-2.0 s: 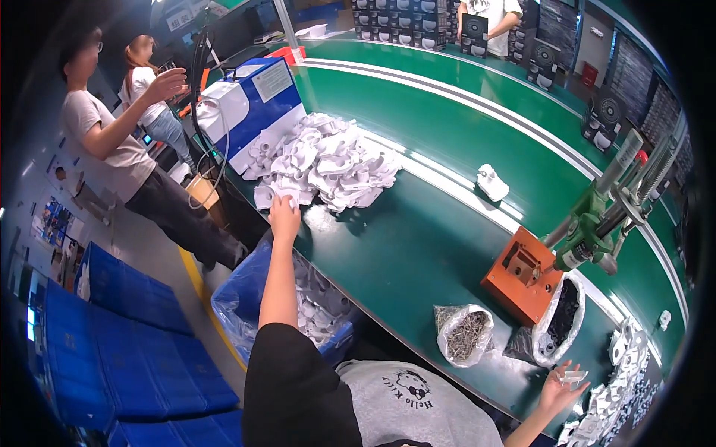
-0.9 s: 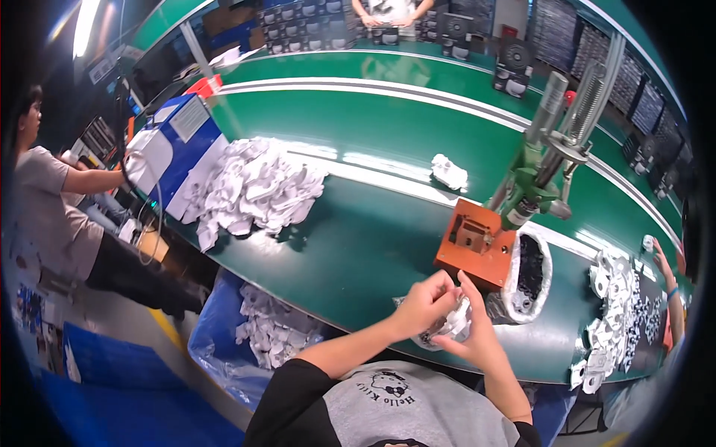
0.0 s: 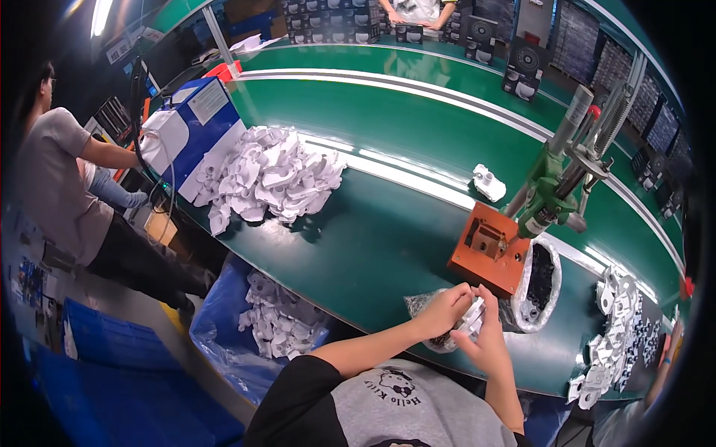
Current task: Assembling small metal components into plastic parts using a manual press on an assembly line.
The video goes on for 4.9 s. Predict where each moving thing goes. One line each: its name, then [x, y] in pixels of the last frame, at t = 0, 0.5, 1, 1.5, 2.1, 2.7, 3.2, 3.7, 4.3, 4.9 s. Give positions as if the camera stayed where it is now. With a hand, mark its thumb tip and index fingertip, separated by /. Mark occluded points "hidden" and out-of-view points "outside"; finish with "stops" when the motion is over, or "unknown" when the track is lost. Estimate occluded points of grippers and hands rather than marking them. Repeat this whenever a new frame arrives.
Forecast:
white plastic housing with tube socket: [467, 317] [470, 319] [500, 305] [489, 259] [494, 249] [495, 241] stops
white plastic cover plate: [475, 314] [478, 315] [514, 302] [500, 266] [501, 259] [500, 253] [497, 255] [500, 257] stops
small black plastic piece: hidden hidden hidden hidden hidden [540, 296] [535, 285] [526, 244] [513, 245] [512, 247]
left hand: [472, 294]/[468, 302] [475, 295]/[476, 300] [492, 328]/[498, 298] [476, 276]/[478, 265] [481, 256]/[485, 250] [482, 253]/[486, 246] [481, 254]/[481, 248] [487, 270]/[485, 244] [487, 265]/[489, 248] [487, 290]/[492, 257]
right hand: [452, 335]/[480, 287] [455, 330]/[482, 284] [500, 312]/[530, 275] [539, 295]/[543, 282] [530, 292]/[535, 286] [534, 293]/[538, 290] [531, 290]/[535, 285] [527, 248]/[529, 243] [519, 251]/[520, 246] [515, 251]/[517, 249]

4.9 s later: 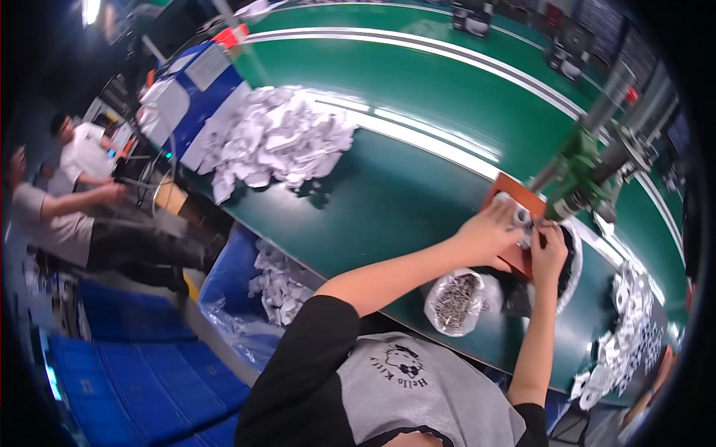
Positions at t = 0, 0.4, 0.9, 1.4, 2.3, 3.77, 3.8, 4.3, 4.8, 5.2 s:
small metal pin: hidden hidden hidden [464, 294] [536, 261] [525, 225] [525, 226] [532, 228] stops
right hand: [536, 229]/[538, 227] [529, 233]/[531, 227] [481, 298]/[483, 284] [463, 294]/[465, 292] [537, 266]/[536, 260] [539, 232]/[535, 229] [535, 231]/[531, 227] [539, 229]/[537, 219] stops

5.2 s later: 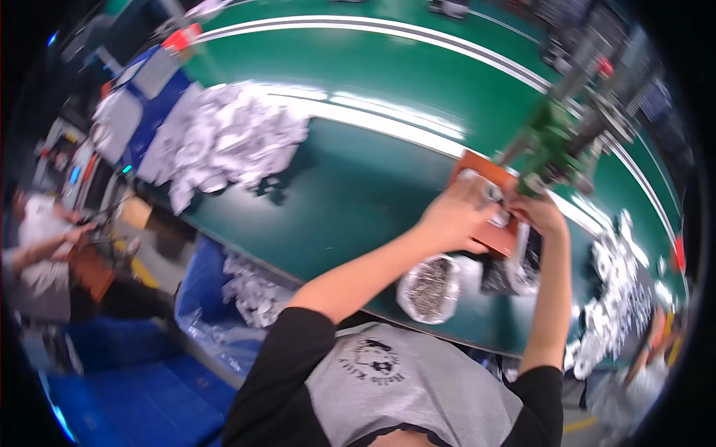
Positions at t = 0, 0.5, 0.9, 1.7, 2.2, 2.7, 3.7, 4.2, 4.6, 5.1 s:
white plastic housing with tube socket: [490, 196] [466, 202] [465, 204] [466, 204] [468, 206] [496, 194] [468, 202] [472, 212] [478, 211] [522, 211]
white plastic cover plate: [499, 217] [479, 225] [479, 227] [480, 227] [482, 229] [503, 214] [480, 223] [484, 236] [490, 235] [527, 229]
metal press lever with red grip: [599, 112] [599, 112] [599, 112] [599, 112] [599, 112] [599, 112] [636, 138] [642, 144] [649, 162] [669, 270]
left hand: [480, 247]/[494, 206] [481, 245]/[494, 204] [482, 245]/[496, 203] [483, 245]/[494, 203] [482, 245]/[495, 203] [475, 245]/[483, 196] [482, 249]/[486, 203] [495, 250]/[504, 208] [490, 251]/[498, 207] [477, 243]/[482, 194]
right hand: [508, 201]/[508, 192] [515, 199]/[514, 187] [517, 196]/[517, 185] [515, 197]/[515, 185] [515, 195]/[514, 184] [501, 199]/[500, 192] [506, 203]/[508, 190] [622, 156]/[624, 152] unknown

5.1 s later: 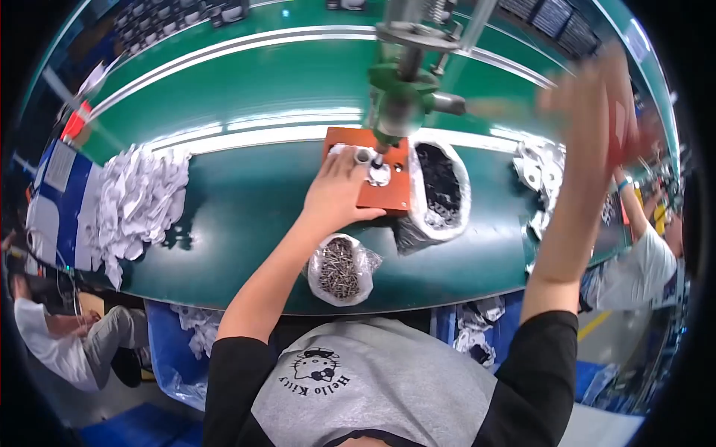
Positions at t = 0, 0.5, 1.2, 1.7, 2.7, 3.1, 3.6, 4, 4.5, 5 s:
white plastic housing with tube socket: [364, 160] [381, 157] [256, 106] [256, 106] [256, 106] [256, 106] [256, 106] [256, 106] hidden hidden
white plastic cover plate: [379, 174] [395, 172] [268, 103] [268, 103] [268, 103] [268, 103] [268, 103] [268, 103] hidden hidden
metal press lever with red grip: [531, 108] [448, 36] stops
white plastic housing with tube socket: hidden hidden hidden hidden [126, 175] [166, 149] [348, 239] [345, 240] [352, 219] [349, 172]
white plastic cover plate: hidden hidden hidden [542, 177] [502, 203] [487, 240] [360, 234] [358, 238] [368, 212] [366, 179]
white plastic cover plate: hidden hidden [533, 205] [510, 197] stops
left hand: [378, 210]/[364, 161] [355, 170]/[353, 144] [299, 121]/[280, 107] [145, 208]/[129, 192] [128, 169]/[117, 176] [151, 152]/[155, 142] [335, 257]/[338, 231] [333, 253]/[331, 232] [352, 263]/[342, 226] [339, 199]/[345, 182]
right hand: [545, 184]/[521, 172] [548, 109]/[528, 98] [514, 200]/[519, 187] [536, 179]/[543, 167] [510, 213]/[496, 200] [516, 225]/[489, 196] [347, 266]/[349, 196] [351, 254]/[349, 203] [352, 234]/[378, 180] [439, 218]/[441, 209]

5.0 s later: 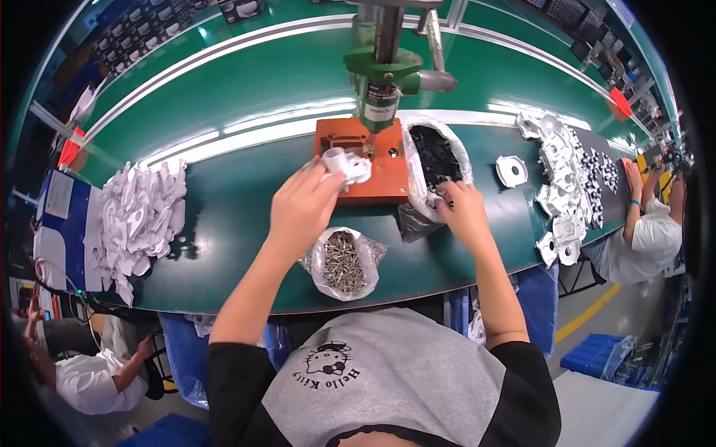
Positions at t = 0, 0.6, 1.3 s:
white plastic housing with tube socket: [339, 164] [358, 147] [357, 150]
white plastic cover plate: [358, 170] [375, 158] [374, 163]
small black plastic piece: hidden [434, 200] [436, 168]
left hand: [333, 193]/[336, 176] [355, 169]/[357, 162] [357, 173]/[357, 164]
right hand: [439, 201]/[441, 191] [437, 206]/[438, 202] [438, 175]/[434, 167]

